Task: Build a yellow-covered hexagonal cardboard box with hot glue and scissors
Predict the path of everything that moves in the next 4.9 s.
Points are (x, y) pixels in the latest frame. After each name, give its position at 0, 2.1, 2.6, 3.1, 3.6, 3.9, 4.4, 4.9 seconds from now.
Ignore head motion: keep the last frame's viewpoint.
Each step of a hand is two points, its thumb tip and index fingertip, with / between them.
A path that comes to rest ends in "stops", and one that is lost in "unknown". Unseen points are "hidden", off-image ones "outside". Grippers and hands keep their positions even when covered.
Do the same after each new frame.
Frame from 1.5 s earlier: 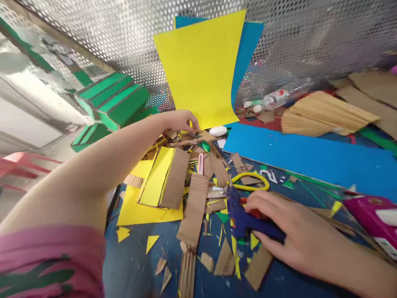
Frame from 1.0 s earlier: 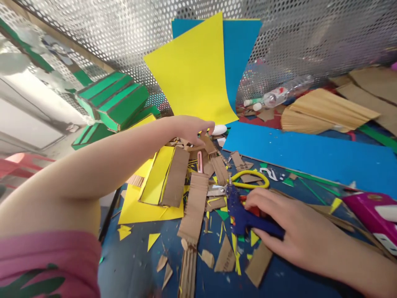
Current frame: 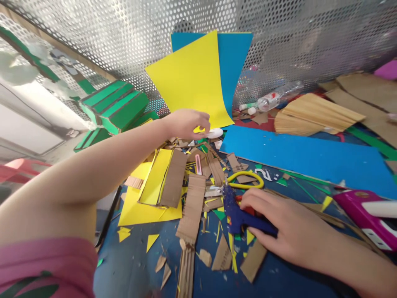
blue hot glue gun: (237, 214) (227, 175) (217, 183) (213, 197) (213, 189) (212, 189) (216, 198) (217, 192)
left hand: (207, 136)/(206, 136) (170, 217)/(177, 187) (177, 213)/(182, 187) (181, 223)/(186, 198) (180, 231)/(188, 199) (176, 246)/(189, 213) (176, 245)/(189, 213) (181, 230)/(186, 207)
right hand: (253, 225)/(243, 215) (206, 206)/(211, 169) (204, 213)/(212, 178) (201, 229)/(207, 187) (201, 216)/(207, 184) (201, 215)/(207, 185) (203, 226)/(212, 193) (206, 217)/(212, 186)

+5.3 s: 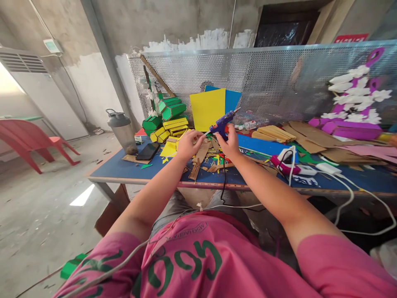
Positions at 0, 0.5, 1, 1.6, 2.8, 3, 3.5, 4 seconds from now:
blue hot glue gun: (221, 124) (222, 124) (231, 121) (225, 134) (216, 138) stops
long translucent glue stick: (202, 138) (203, 139) (203, 151) (218, 136) (252, 147) stops
yellow-covered cardboard box: (172, 144) (172, 144) (172, 144) (192, 141) (196, 127) (199, 128) (202, 132) (201, 131)
left hand: (205, 136)/(204, 138) (207, 138)/(206, 139) (189, 130)/(184, 130) (195, 143)/(188, 134) (185, 125)/(185, 127) (190, 128)/(188, 129) stops
right hand: (216, 133)/(219, 126) (216, 133)/(219, 124) (227, 127)/(226, 122) (224, 130)/(222, 134) (213, 140)/(211, 145) (210, 144)/(210, 146) (208, 144)/(209, 149) (208, 144)/(214, 149)

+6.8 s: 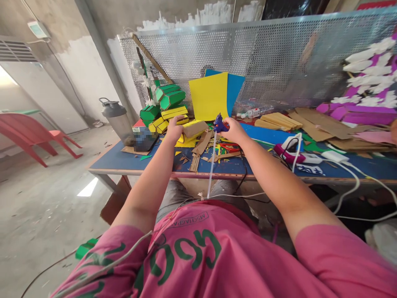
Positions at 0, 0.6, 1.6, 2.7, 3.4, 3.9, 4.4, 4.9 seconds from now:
blue hot glue gun: (220, 124) (219, 120) (226, 113) (212, 126) (217, 124) (222, 121) stops
long translucent glue stick: (212, 164) (207, 162) (228, 161) (254, 142) (268, 154) stops
yellow-covered cardboard box: (189, 121) (194, 128) (196, 130) (190, 120) (188, 118) stops
right hand: (217, 133)/(223, 127) (214, 128)/(223, 123) (218, 118)/(223, 117) (209, 130)/(212, 138) (213, 128)/(215, 132) (216, 124)/(220, 131) stops

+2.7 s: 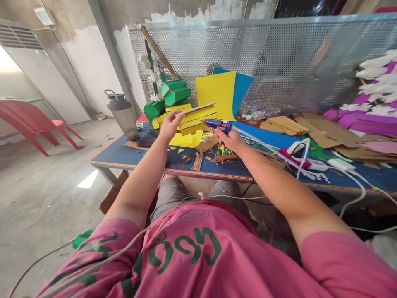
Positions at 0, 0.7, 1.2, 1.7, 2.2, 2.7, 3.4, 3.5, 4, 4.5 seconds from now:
blue hot glue gun: (218, 126) (224, 123) (228, 121) (228, 122) (228, 121) (222, 127) (214, 131) (214, 131) (219, 126) (225, 123)
long translucent glue stick: (261, 144) (275, 158) (277, 158) (276, 159) (276, 159) (272, 163) (258, 170) (257, 170) (260, 169) (264, 168)
yellow-covered cardboard box: (196, 118) (194, 116) (195, 115) (195, 115) (195, 115) (196, 115) (202, 111) stops
right hand: (216, 129)/(217, 137) (219, 127)/(221, 132) (223, 124)/(225, 131) (223, 124)/(225, 130) (223, 124)/(225, 129) (215, 130)/(218, 129) (210, 137)/(214, 136) (210, 136)/(214, 135) (215, 131)/(218, 133) (219, 127)/(225, 130)

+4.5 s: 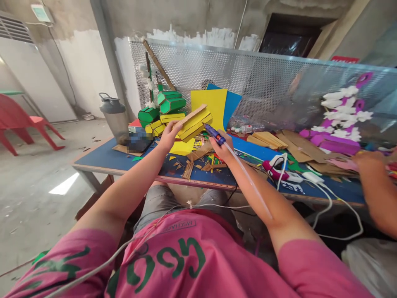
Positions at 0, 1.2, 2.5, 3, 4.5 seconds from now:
blue hot glue gun: (215, 135) (209, 140) (205, 143) (200, 148) (238, 145)
long translucent glue stick: (248, 178) (245, 181) (241, 182) (241, 182) (226, 161)
right hand: (210, 138)/(215, 141) (205, 143)/(206, 142) (199, 147)/(201, 143) (195, 151)/(196, 146) (233, 143)/(237, 138)

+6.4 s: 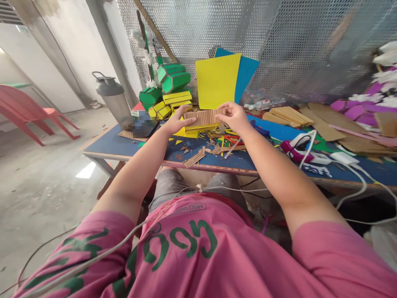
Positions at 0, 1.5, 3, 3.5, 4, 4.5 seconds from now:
wide corrugated cardboard strip: (203, 118) (209, 108) (233, 97) (227, 98) (229, 95) (231, 92)
right hand: (213, 117)/(220, 110) (223, 108)/(225, 102) (232, 104)/(236, 104) stops

